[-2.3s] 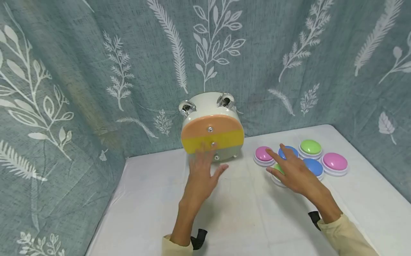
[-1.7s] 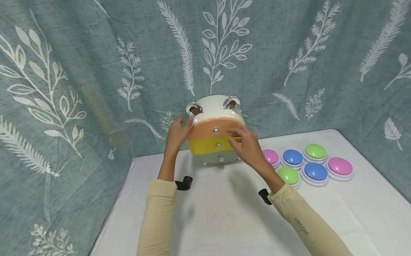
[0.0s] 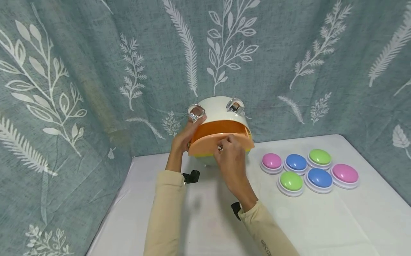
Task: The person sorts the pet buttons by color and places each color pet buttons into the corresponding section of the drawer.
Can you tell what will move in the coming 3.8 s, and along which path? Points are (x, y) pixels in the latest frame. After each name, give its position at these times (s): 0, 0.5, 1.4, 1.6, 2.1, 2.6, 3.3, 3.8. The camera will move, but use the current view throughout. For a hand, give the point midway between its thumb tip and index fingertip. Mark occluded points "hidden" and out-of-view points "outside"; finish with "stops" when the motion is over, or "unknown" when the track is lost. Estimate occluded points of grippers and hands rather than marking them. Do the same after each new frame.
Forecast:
pink pet button: (272, 162) (272, 162) (272, 162) (272, 162) (268, 161) (268, 138) (219, 122) (205, 131)
right hand: (208, 146) (207, 148) (259, 134) (259, 155) (255, 160) (254, 137) (206, 123) (195, 132)

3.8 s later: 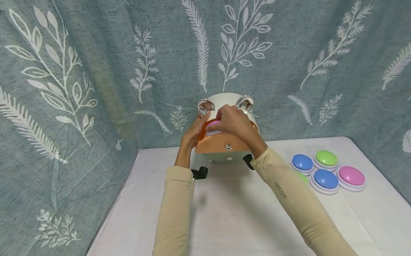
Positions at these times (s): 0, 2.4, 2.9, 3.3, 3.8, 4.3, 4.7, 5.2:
pink pet button: (351, 178) (348, 175) (353, 171) (338, 156) (310, 143) (271, 129) (248, 123) (239, 128)
right hand: (205, 128) (332, 172) (339, 168) (324, 154) (295, 141) (257, 126) (236, 120) (227, 129)

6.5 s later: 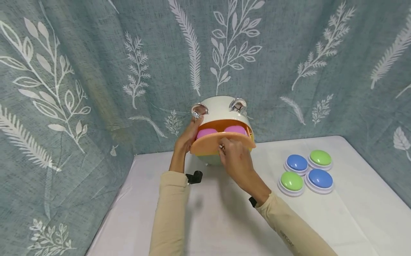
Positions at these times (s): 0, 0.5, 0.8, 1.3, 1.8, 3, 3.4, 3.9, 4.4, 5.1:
orange drawer: (222, 139) (223, 130) stops
yellow drawer: (215, 155) (215, 155) (215, 155) (215, 155) (220, 146) (222, 156) stops
right hand: (211, 146) (211, 136) (211, 135) (216, 141) (213, 148) (215, 169) (214, 169) (261, 165) (274, 179) (274, 178)

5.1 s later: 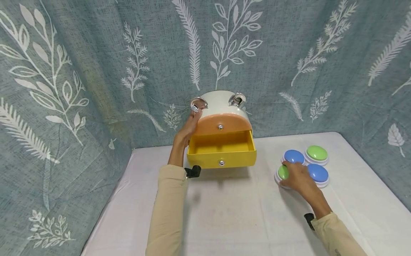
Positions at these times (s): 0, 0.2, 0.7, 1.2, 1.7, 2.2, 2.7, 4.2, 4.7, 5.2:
green pet button: (286, 174) (287, 168) (282, 154) (243, 140) (206, 143) (200, 148) (201, 150) (205, 150) stops
right hand: (271, 173) (272, 168) (266, 151) (230, 139) (193, 143) (189, 149) (194, 150) (303, 152) (301, 153) (303, 150)

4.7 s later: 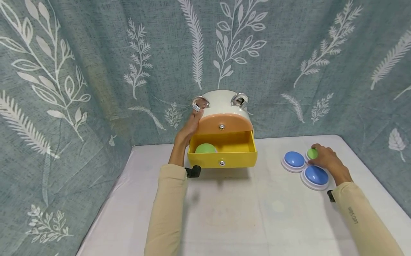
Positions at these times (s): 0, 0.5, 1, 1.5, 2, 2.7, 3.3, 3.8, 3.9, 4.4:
green pet button: (314, 154) (315, 153) (314, 138) (292, 137) (264, 135) (238, 143) (236, 149) (239, 147) stops
right hand: (301, 154) (304, 151) (303, 137) (277, 135) (249, 134) (223, 143) (225, 148) (226, 138) (224, 143) (214, 156)

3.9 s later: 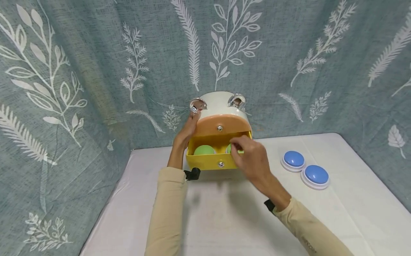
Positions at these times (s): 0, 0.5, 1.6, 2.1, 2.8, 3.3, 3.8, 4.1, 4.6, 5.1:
yellow drawer: (221, 153) (223, 150) (221, 142) stops
gray-green drawer: hidden hidden (214, 156) (214, 156) (219, 155) (220, 156) (222, 164) (223, 167) stops
left hand: (187, 111) (187, 110) (187, 111) (189, 116) (192, 125) stops
right hand: (221, 144) (212, 157) (211, 145) (210, 145) (212, 159) (213, 160) (216, 177) (217, 183) (214, 184) (254, 149)

